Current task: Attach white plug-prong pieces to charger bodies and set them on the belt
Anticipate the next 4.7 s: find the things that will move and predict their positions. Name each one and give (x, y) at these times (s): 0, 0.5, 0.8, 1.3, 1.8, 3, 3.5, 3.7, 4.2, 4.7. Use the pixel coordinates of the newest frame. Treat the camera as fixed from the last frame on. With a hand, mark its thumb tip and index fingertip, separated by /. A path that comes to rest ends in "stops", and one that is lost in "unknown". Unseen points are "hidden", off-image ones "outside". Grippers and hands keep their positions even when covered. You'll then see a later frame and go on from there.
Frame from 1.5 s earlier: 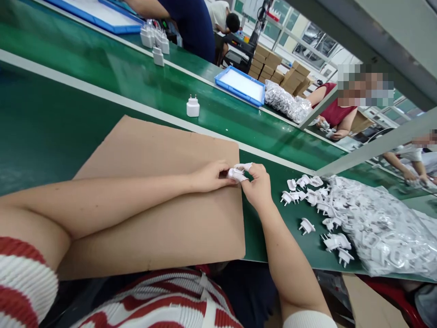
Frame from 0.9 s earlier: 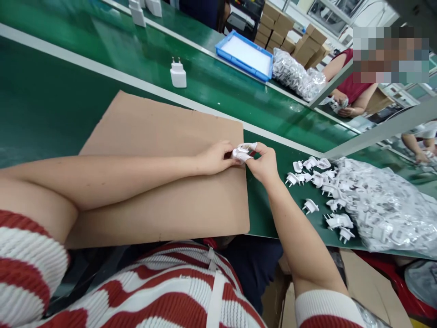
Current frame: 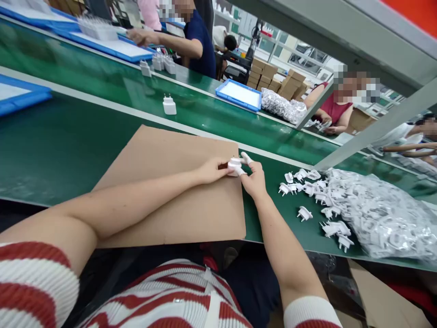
white charger body: (233, 170) (235, 166) (232, 134) (232, 128) (204, 89) stops
white plug-prong piece: (234, 162) (236, 155) (233, 127) (234, 122) (205, 77) stops
left hand: (235, 171)/(233, 172) (236, 166)/(235, 165) (229, 139)/(225, 134) (233, 144)/(231, 137) (242, 177)/(247, 171) (237, 173)/(248, 171) (239, 176)/(246, 174) (241, 178)/(244, 177) (238, 175)/(245, 173) (240, 174)/(247, 172)
right hand: (237, 170)/(240, 157) (233, 177)/(235, 159) (230, 181)/(232, 164) (232, 179)/(231, 167) (243, 174)/(240, 169) (238, 173)/(231, 181) (240, 168)/(232, 167) (241, 166)/(233, 163) (254, 161)/(242, 177) (254, 160)/(242, 175)

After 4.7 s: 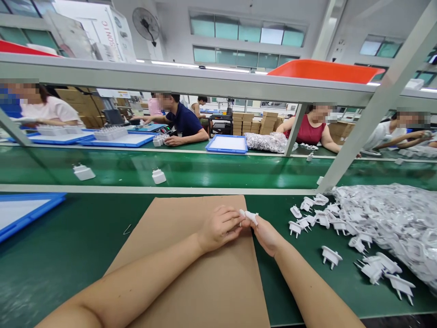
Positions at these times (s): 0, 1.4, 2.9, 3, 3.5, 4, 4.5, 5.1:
white plug-prong piece: hidden hidden hidden hidden hidden (286, 211) (267, 206) (237, 241)
left hand: (240, 225)/(246, 220) (238, 224)/(244, 220) (241, 227)/(247, 222) (240, 226)/(246, 220) (238, 222)/(243, 215) (237, 220)/(239, 218) (237, 223)/(241, 215) (233, 205)/(236, 205)
right hand: (247, 209)/(241, 226) (242, 211)/(232, 218) (239, 213)/(230, 217) (240, 213)/(233, 214) (253, 210)/(256, 205) (287, 214)/(284, 208) (271, 209)/(263, 202) (244, 244)/(240, 247)

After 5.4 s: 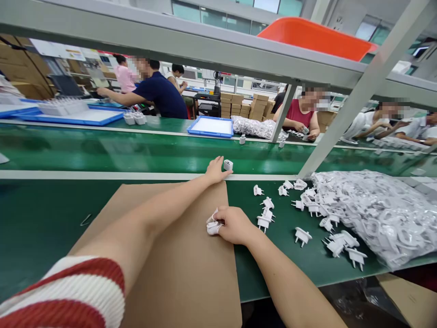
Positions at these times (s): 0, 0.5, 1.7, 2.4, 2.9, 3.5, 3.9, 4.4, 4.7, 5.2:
white charger body: (228, 166) (220, 181) (148, 228) (138, 237) (122, 263) (160, 260) (135, 246) hidden (106, 248) (190, 222)
white plug-prong piece: (213, 227) (237, 193) (152, 222) (157, 227) (172, 232) (190, 230) (171, 217) (161, 208) (157, 214) (192, 208)
left hand: (229, 171)/(225, 160) (229, 182)/(226, 177) (219, 223)/(212, 218) (219, 223)/(211, 218) (216, 220)/(217, 215) (211, 211)/(218, 211) (212, 211)/(214, 205) (210, 217)/(208, 194) (207, 216)/(207, 195) (211, 205)/(202, 191)
right hand: (222, 229)/(216, 232) (236, 194)/(236, 187) (226, 215)/(216, 211) (228, 216)/(215, 211) (229, 214)/(218, 213) (226, 215)/(217, 207) (211, 223)/(210, 197) (212, 216)/(214, 194) (210, 219)/(214, 196) (228, 202)/(231, 183)

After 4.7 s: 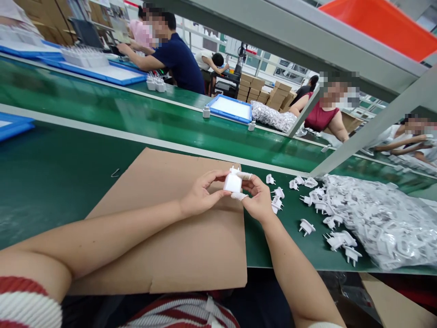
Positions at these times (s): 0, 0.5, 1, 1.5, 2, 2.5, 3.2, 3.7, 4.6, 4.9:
white charger body: (233, 183) (230, 188) (214, 141) (143, 117) stops
white plug-prong piece: (235, 172) (230, 179) (214, 136) (141, 109) stops
white plug-prong piece: hidden hidden (267, 184) (245, 182) (243, 180) (240, 182) (240, 180) (239, 181) stops
left hand: (229, 192)/(231, 173) (230, 184)/(222, 169) (213, 147)/(211, 134) (238, 182)/(238, 169) (239, 182)/(237, 180) (239, 181)/(237, 179) (238, 179)/(236, 178) (238, 179)/(234, 179) stops
right hand: (231, 195)/(237, 176) (245, 184)/(251, 167) (272, 188)/(268, 178) (249, 185)/(246, 170) (244, 183)/(246, 176) (239, 183)/(246, 181) (241, 186)/(245, 180) (238, 185)/(244, 181) (243, 187)/(243, 180) (242, 179)/(242, 178)

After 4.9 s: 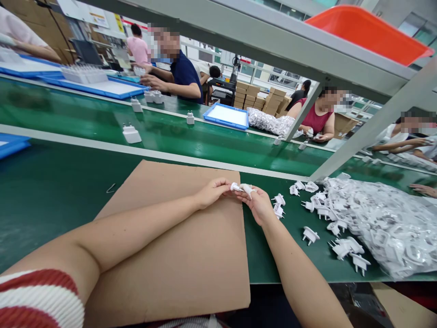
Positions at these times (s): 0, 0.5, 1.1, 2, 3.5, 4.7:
right hand: (241, 188)/(241, 187) (239, 191)/(241, 189) (238, 190)/(241, 185) (236, 193)/(239, 186) (241, 194)/(241, 181) (244, 196)/(240, 186)

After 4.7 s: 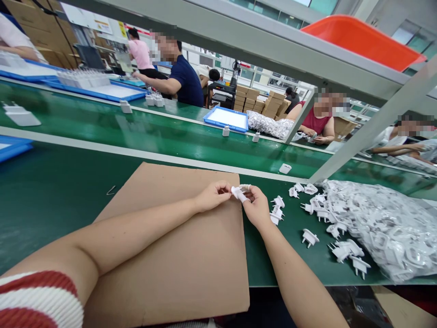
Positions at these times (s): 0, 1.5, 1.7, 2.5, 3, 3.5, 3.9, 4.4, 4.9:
white plug-prong piece: (236, 192) (233, 208) (234, 209) (247, 188) (233, 194) (236, 195) (229, 197) stops
white charger body: (285, 169) (285, 169) (285, 169) (240, 198) (218, 201) (217, 199) (213, 201) stops
left hand: (232, 196)/(230, 196) (243, 166)/(239, 164) (255, 167)/(252, 156) (234, 199)/(232, 191) (234, 206)/(233, 198) (233, 207)/(233, 198) (233, 206)/(230, 202) stops
right hand: (243, 199)/(239, 188) (242, 211)/(239, 211) (241, 213)/(239, 212) (248, 190)/(248, 187) (235, 196)/(233, 189) (236, 195)/(236, 188) (234, 198)/(228, 195) (237, 197)/(230, 194) (239, 200)/(230, 195)

